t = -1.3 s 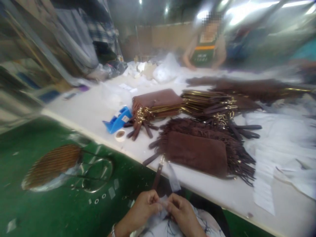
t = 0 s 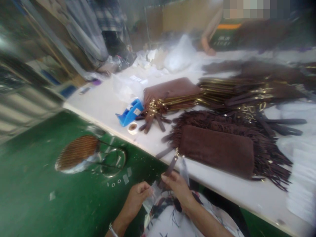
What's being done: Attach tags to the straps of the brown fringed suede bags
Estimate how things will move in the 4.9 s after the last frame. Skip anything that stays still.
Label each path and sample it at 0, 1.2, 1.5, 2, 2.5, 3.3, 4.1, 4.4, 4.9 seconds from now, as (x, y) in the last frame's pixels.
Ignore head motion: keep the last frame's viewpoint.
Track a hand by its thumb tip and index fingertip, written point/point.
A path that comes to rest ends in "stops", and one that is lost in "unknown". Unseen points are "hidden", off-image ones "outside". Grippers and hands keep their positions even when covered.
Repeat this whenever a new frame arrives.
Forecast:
small clear plastic sleeve: (152, 197) (164, 177) (171, 167) (163, 176) (164, 175) (168, 172) (168, 175) (169, 171) (173, 165)
left hand: (154, 188)/(152, 194) (164, 173)/(165, 174) (171, 164)/(171, 167) (163, 171)/(163, 174) (165, 168)/(168, 171) (167, 167)/(169, 163) (171, 175)/(172, 180) (171, 173)/(171, 177) (177, 162)/(177, 169)
right hand: (162, 175)/(162, 176) (178, 167)/(175, 155) (180, 162)/(176, 153) (176, 167)/(171, 163) (179, 163)/(173, 157) (177, 164)/(174, 159) (174, 163)/(175, 164) (175, 162)/(176, 164) (180, 162)/(172, 159)

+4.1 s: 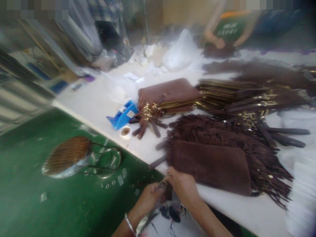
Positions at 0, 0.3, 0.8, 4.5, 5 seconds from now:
small clear plastic sleeve: (161, 188) (162, 184) (167, 178) hidden (169, 184)
left hand: (165, 188)/(165, 194) (165, 187)/(164, 191) (171, 175)/(171, 181) unknown
right hand: (168, 175)/(169, 177) (169, 175)/(170, 177) (174, 176)/(166, 171) outside (176, 191)/(170, 193)

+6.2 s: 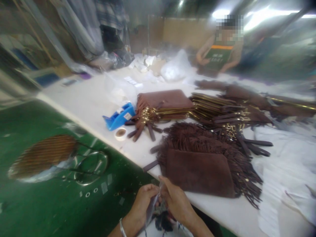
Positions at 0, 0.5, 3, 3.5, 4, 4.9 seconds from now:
brown fringed suede bag: (198, 171) (199, 171) (201, 165) (207, 159) (214, 152) (206, 162)
right hand: (166, 192)/(159, 177) (165, 191)/(163, 193) unknown

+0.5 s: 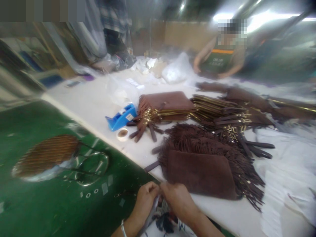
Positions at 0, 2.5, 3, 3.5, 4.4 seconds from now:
brown fringed suede bag: (200, 173) (202, 167) (208, 161) (216, 154) (207, 163)

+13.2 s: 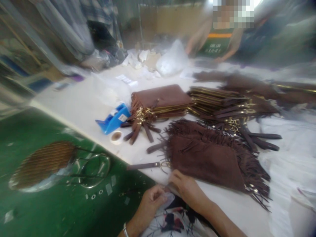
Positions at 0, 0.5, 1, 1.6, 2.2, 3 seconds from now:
brown fringed suede bag: (207, 163) (206, 163) (206, 163) (205, 165) (202, 171) (204, 173)
small clear plastic sleeve: (167, 199) (159, 196) (163, 193) (163, 197) (161, 198) (171, 205)
left hand: (167, 197)/(165, 200) (159, 194)/(158, 197) (160, 193)/(160, 197) (164, 193)/(163, 197) (161, 194)/(162, 196) (172, 190)/(169, 192)
right hand: (175, 184)/(171, 186) (174, 183)/(169, 186) (174, 183)/(170, 187) (173, 189)/(165, 189) (180, 184)/(175, 184) (185, 194)/(179, 193)

